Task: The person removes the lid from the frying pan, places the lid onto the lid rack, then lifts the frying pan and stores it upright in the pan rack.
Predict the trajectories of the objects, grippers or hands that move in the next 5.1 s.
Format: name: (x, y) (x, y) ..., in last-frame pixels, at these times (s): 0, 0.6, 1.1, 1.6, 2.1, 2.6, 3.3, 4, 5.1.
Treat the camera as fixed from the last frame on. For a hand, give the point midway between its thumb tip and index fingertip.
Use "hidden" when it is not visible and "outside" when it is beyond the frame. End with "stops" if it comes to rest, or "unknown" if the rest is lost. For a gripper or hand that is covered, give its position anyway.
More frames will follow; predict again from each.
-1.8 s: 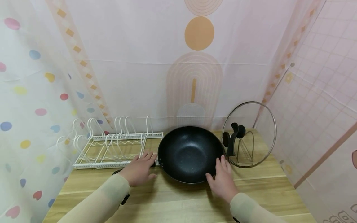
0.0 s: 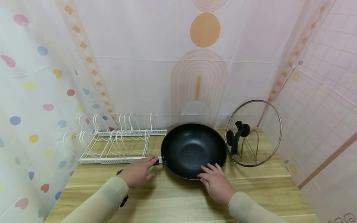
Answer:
left hand: (149, 165) (149, 166) (149, 166) (144, 167) (144, 167) (145, 167) (148, 169) (149, 170) (150, 172)

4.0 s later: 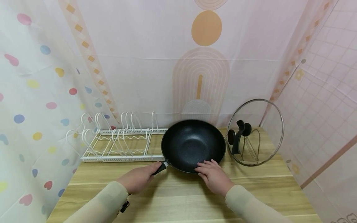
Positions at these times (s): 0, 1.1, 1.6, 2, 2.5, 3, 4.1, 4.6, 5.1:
left hand: (150, 168) (152, 170) (154, 172) (156, 174) (159, 178) (163, 179) (168, 181) (170, 182) (172, 183)
right hand: (190, 171) (193, 172) (196, 171) (197, 170) (198, 169) (192, 171) (195, 170) (196, 169) (197, 168)

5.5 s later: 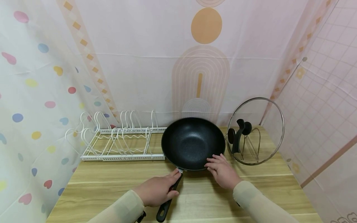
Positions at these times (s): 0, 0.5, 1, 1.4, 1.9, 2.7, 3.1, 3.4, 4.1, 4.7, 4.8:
left hand: (173, 183) (175, 183) (178, 184) (179, 184) (182, 185) (182, 185) (183, 186) (186, 186) unknown
right hand: (198, 167) (200, 166) (201, 166) (202, 165) (204, 163) (191, 168) (192, 168) (195, 168) stops

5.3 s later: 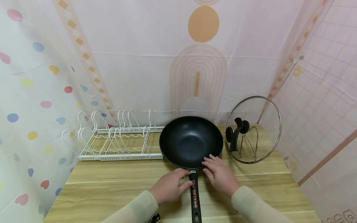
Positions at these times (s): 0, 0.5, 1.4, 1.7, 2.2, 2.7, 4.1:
left hand: (184, 177) (182, 173) (189, 169) stops
right hand: (194, 166) (191, 173) (184, 193) (183, 195) (183, 199) (178, 197) (179, 192)

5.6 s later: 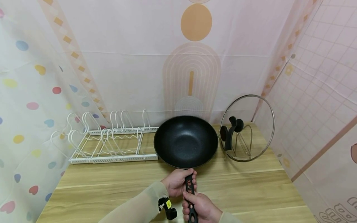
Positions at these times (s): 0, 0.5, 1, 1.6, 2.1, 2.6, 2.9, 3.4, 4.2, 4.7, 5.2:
black frying pan: (186, 142) (186, 143) (186, 142) (187, 142) (187, 139) (187, 137) (187, 136) (186, 134) (186, 131) (186, 128) (186, 126)
right hand: (175, 193) (175, 194) (174, 193) (175, 195) (174, 194) (174, 192) (174, 191) (173, 189) (172, 187) (173, 185) (173, 183)

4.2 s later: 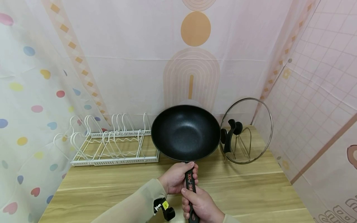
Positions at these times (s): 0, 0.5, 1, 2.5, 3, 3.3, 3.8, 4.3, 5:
black frying pan: (186, 133) (186, 130) (186, 128) (185, 122) (184, 121) (184, 120) (183, 120) (181, 118) (177, 118)
left hand: (187, 165) (188, 162) (188, 161) (188, 156) unknown
right hand: (172, 188) (173, 186) (173, 185) (173, 183) (173, 182) (172, 181) (171, 181) (169, 181) (164, 181)

